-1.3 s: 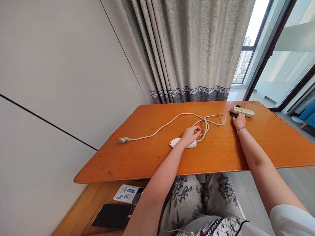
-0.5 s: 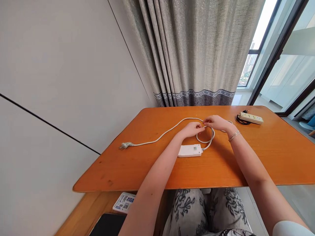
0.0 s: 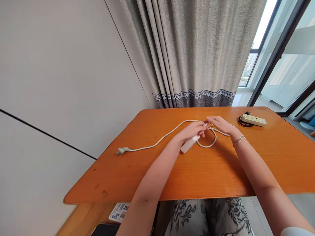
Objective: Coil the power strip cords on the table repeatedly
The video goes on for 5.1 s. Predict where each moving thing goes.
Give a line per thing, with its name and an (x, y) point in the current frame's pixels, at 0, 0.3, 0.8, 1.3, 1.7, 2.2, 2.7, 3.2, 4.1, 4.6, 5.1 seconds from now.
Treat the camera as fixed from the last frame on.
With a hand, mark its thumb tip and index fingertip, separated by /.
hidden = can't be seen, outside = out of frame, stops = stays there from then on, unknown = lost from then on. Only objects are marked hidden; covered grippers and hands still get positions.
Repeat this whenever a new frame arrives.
white power strip with blue sockets and white cord: (190, 143) (186, 130) (181, 129) (191, 130) (194, 136) (197, 143) (197, 136) (189, 129) (197, 127) (190, 123) (191, 112)
left hand: (208, 129)/(208, 132) (175, 94)/(181, 104) (185, 107)/(187, 108) (200, 115)/(202, 116) (207, 119)/(206, 127) (200, 113)/(202, 123) (185, 103)/(186, 114) (176, 102)/(179, 109) (199, 113)/(199, 119) (207, 121)/(209, 120) (197, 115)/(195, 115)
right hand: (205, 118)/(205, 126) (206, 122)/(203, 121) (211, 122)/(207, 121) (203, 130)/(197, 128) (207, 118)/(207, 116) (215, 108)/(208, 110) (205, 115)/(201, 113) (205, 124)/(201, 116) (204, 133)/(201, 128) (199, 135)/(198, 135) (195, 136)/(195, 124)

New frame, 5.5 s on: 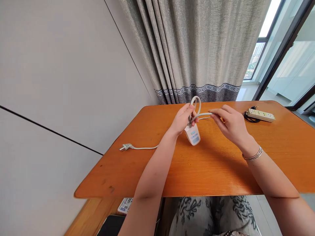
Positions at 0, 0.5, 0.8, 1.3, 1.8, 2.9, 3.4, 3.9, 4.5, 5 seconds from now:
white power strip with blue sockets and white cord: (193, 133) (199, 151) (198, 151) (204, 148) (194, 124) (192, 106) (185, 140) (189, 155) (194, 128) (193, 126)
left hand: (196, 103)/(192, 113) (200, 107)/(202, 120) (205, 109)/(204, 124) (181, 100)/(187, 113) (152, 90)/(164, 101) (202, 111)/(197, 112) (206, 113)/(200, 122) (200, 134)/(200, 137) (148, 88)/(162, 104) (183, 96)/(181, 107)
right hand: (211, 114)/(207, 112) (213, 111)/(208, 110) (213, 111)/(215, 120) (218, 105)/(208, 110) (211, 115)/(205, 105) (197, 137)/(198, 118) (209, 119)/(209, 112) (218, 124)/(207, 121) (198, 130)/(194, 120) (213, 122)/(208, 112)

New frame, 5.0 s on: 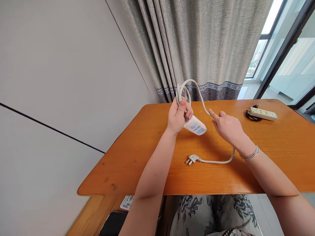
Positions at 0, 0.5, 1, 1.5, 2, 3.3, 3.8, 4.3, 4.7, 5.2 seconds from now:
white power strip with blue sockets and white cord: (194, 125) (196, 131) (197, 152) (193, 155) (204, 142) (201, 155) (205, 156) (204, 152) (206, 155) (207, 141)
left hand: (185, 94)/(183, 105) (208, 112)/(203, 113) (209, 122)/(215, 127) (212, 122)/(211, 130) (179, 93)/(186, 107) (212, 120)/(214, 127) (210, 114)/(209, 123) (215, 117)/(216, 118) (212, 119)/(213, 117) (201, 103)/(198, 113)
right hand: (215, 120)/(210, 110) (207, 130)/(201, 128) (212, 120)/(212, 107) (216, 118)/(217, 126) (208, 117)/(205, 107) (212, 119)/(219, 98) (222, 101)/(214, 102) (216, 106)/(217, 116) (209, 112)/(212, 115) (212, 108)/(213, 101)

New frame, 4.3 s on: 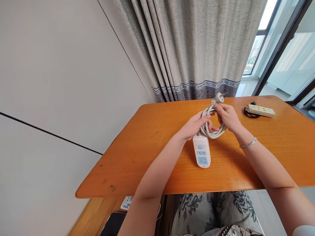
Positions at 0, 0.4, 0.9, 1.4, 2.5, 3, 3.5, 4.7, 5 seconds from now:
white power strip with blue sockets and white cord: (202, 150) (204, 153) (206, 140) (195, 127) (206, 115) (205, 116) (208, 108) (206, 113) (206, 114)
left hand: (212, 115)/(214, 116) (210, 117)/(210, 115) (198, 102)/(195, 111) (169, 98)/(173, 106) (197, 104)/(199, 114) (193, 102)/(198, 108) (188, 101)/(202, 106) (194, 108)/(195, 103) (194, 109)/(196, 106)
right hand: (213, 103)/(215, 114) (206, 110)/(210, 113) (209, 106)/(210, 99) (199, 137)/(199, 128) (210, 108)/(208, 109) (208, 109)/(205, 113) (215, 101)/(212, 102) (210, 108)/(211, 108) (209, 108)/(211, 109)

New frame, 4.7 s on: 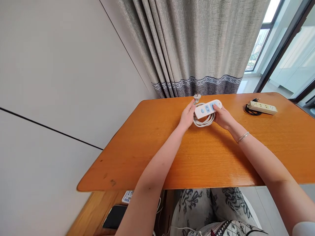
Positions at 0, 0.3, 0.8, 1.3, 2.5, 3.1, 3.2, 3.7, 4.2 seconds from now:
white power strip with blue sockets and white cord: (207, 109) (206, 110) (256, 124) (282, 131) (287, 136) stops
left hand: (194, 104)/(196, 99) (195, 105)/(196, 102) (204, 113)/(206, 112) (203, 130)/(204, 127) (192, 127)/(192, 122) (193, 127)/(194, 123) (193, 127)/(194, 123) (190, 127)/(192, 124) (193, 128)/(194, 123)
right hand: (211, 104)/(212, 104) (210, 104)/(212, 105) (263, 121)/(267, 121) (289, 130)/(294, 132) (206, 130)/(209, 121) (205, 128)/(208, 120) stops

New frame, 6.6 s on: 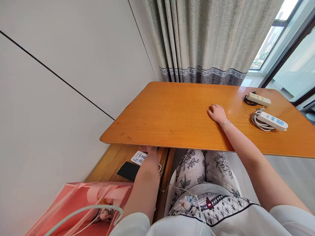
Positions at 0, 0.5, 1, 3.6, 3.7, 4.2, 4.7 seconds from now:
white power strip with blue sockets and white cord: (271, 121) (271, 121) (271, 121) (271, 121) (271, 121) (223, 110) (232, 107)
right hand: (208, 110)/(209, 108) (208, 110)/(209, 107) (209, 110)/(209, 109) (269, 110)/(273, 100) (259, 118)/(265, 108) (223, 111)/(223, 108) (228, 104)/(226, 107)

